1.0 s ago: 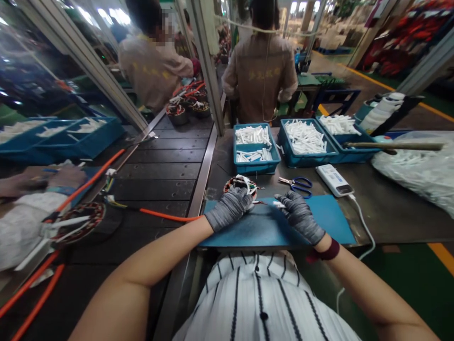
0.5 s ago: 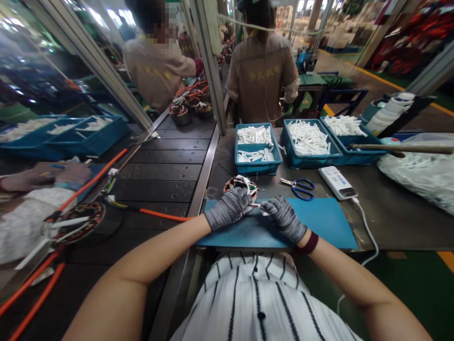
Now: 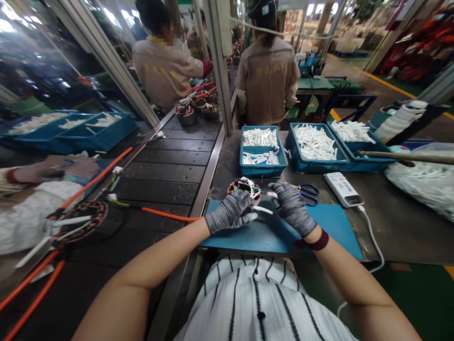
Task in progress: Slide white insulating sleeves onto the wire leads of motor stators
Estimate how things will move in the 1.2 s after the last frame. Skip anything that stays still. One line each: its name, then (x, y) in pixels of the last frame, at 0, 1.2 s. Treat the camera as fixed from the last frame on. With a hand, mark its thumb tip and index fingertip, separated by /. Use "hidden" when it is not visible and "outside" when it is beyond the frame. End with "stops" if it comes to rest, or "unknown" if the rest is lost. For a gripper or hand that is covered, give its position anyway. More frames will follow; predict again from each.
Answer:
left hand: (254, 210)/(254, 203) (257, 197)/(257, 195)
right hand: (264, 195)/(260, 191) (267, 198)/(275, 202)

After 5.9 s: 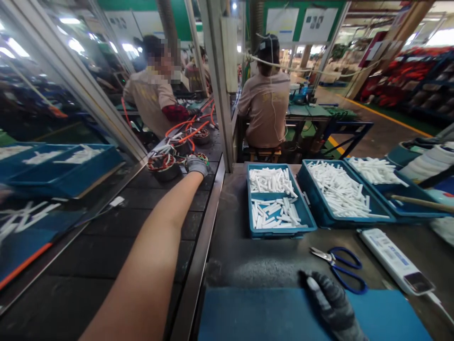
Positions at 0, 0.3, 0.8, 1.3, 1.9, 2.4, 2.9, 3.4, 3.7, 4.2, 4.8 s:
motor stator with orange cable: (196, 163) (195, 181) (179, 254) outside outside outside outside outside outside (273, 337) outside
left hand: (211, 170)/(202, 163) (198, 195)/(193, 186) (206, 251)/(199, 245) (308, 325)/(287, 338) (286, 333)/(267, 330) outside/(258, 330) outside/(264, 323) (253, 332)/(250, 320) outside/(259, 334) outside/(294, 314) outside/(272, 325)
right hand: (312, 286)/(306, 276) (309, 283)/(304, 274) (308, 274)/(301, 267) (315, 335)/(302, 309) outside outside outside outside outside outside outside

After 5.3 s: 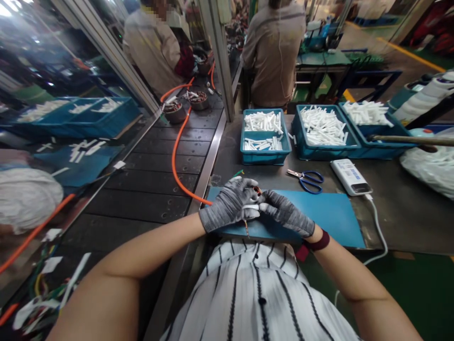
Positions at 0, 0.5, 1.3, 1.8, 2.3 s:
motor stator with orange cable: (246, 201) (247, 201) (229, 195) (233, 193) (233, 193)
left hand: (254, 206)/(251, 196) (233, 210)/(237, 197) (235, 204)/(243, 197) (240, 206)/(247, 198) (242, 204)/(247, 194)
right hand: (259, 206)/(253, 200) (267, 210)/(265, 209) (245, 207)/(246, 213) (255, 149)/(258, 152) (250, 141)/(251, 136)

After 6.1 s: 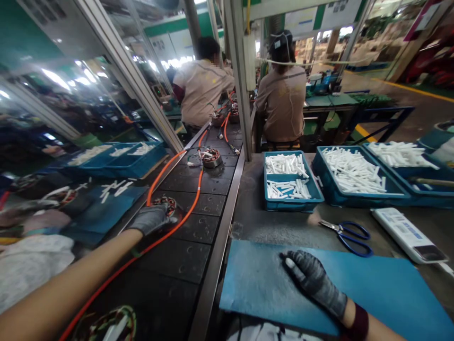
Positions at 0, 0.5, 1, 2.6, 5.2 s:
motor stator with orange cable: (165, 210) (204, 245) (277, 280) (281, 312) (252, 243)
left hand: (174, 215)/(165, 214) (221, 237)/(217, 232) (289, 282)/(280, 265) (280, 289)/(277, 291) (268, 252)/(269, 239)
right hand: (289, 261)/(282, 256) (287, 259)/(280, 255) (304, 281)/(295, 264) (281, 281)/(276, 280) unknown

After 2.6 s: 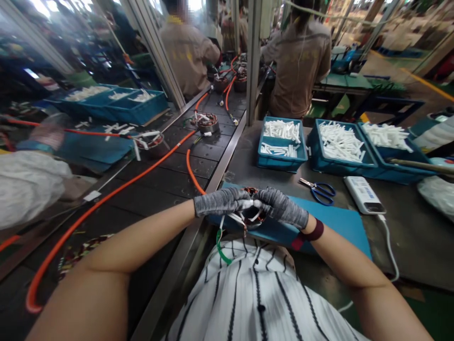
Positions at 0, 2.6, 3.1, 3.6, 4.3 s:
motor stator with orange cable: (250, 208) (238, 183) stops
white insulating sleeve: hidden hidden (279, 186) (271, 192) hidden
left hand: (253, 205)/(251, 210) (250, 193)/(253, 187) stops

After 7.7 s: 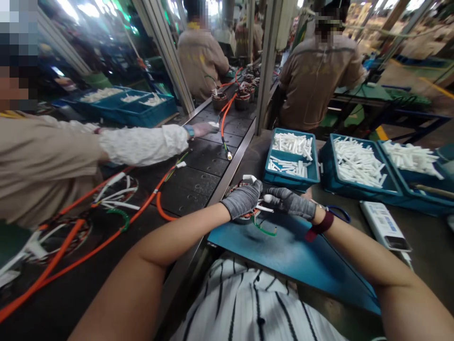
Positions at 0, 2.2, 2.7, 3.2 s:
right hand: (265, 200)/(261, 200) (276, 208)/(273, 206) stops

